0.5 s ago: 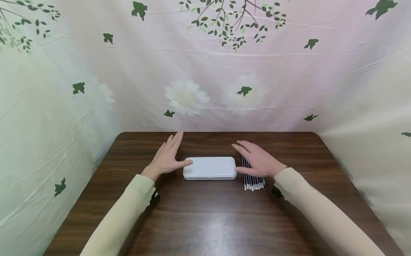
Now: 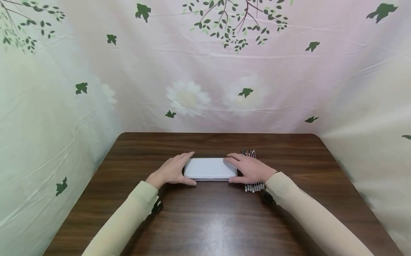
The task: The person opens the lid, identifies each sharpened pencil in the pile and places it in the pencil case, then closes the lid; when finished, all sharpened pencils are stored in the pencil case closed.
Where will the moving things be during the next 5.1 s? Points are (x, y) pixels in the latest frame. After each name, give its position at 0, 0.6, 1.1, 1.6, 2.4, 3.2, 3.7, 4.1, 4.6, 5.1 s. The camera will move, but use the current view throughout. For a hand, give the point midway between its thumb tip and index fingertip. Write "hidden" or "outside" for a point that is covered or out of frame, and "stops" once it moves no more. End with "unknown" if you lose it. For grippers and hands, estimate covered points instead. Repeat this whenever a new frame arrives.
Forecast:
right hand: (230, 171) (230, 172) (230, 172) (230, 171) (235, 157) (235, 143) (235, 152) (235, 156) (237, 156) (250, 160)

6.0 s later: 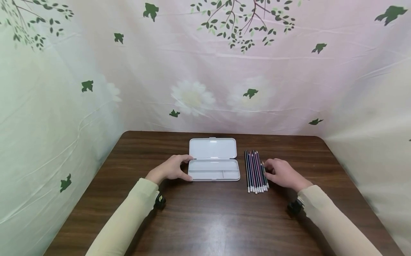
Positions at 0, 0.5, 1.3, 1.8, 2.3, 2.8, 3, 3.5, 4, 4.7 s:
short green pencil: (266, 175) (267, 174) (273, 170) (270, 166) (252, 165) (230, 169) (221, 172) (208, 175) stops
right hand: (269, 172) (271, 171) (279, 174) (274, 170) (257, 167) (232, 172) (224, 173) (211, 176) (213, 173) (249, 164)

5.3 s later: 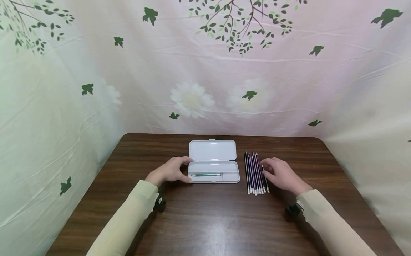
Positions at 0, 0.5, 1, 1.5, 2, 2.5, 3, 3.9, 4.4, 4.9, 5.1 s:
short dark pencil: (266, 179) (265, 179) (269, 179) (272, 178) (273, 174) (259, 168) (246, 168) (214, 174) (207, 177) stops
right hand: (267, 169) (269, 174) (269, 175) (274, 176) (274, 175) (262, 169) (249, 168) (216, 175) (208, 178) (212, 177) (219, 176)

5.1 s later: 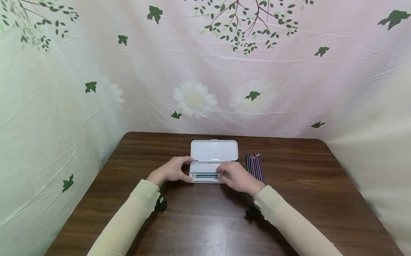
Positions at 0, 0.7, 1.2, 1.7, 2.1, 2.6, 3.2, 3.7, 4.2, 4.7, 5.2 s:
long purple and silver pencil: (263, 173) (263, 173) (263, 173) (262, 173) (266, 173) (269, 174) (272, 173) (265, 168) (258, 166) (245, 166) (229, 167)
right hand: (221, 176) (255, 173) (267, 175) (266, 175) (269, 174) (273, 176) (276, 176) (271, 172) (265, 170) (251, 168) (234, 169)

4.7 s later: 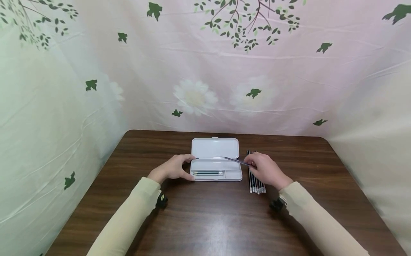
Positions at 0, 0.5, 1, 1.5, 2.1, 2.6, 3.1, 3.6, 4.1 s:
long purple and silver pencil: (246, 164) (230, 165) (216, 167) stops
right hand: (252, 166) (235, 167) (226, 168) (224, 168) (247, 167) (266, 172) (266, 172) (269, 173) (270, 173)

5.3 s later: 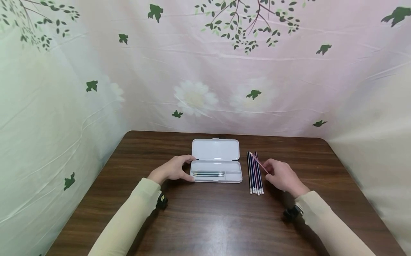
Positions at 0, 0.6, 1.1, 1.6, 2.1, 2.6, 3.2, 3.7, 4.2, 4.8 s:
long red pencil: (265, 170) (252, 169) (234, 167) (219, 167) (216, 169) stops
right hand: (269, 173) (258, 172) (237, 169) (222, 168) (229, 166) (251, 167) (261, 171) stops

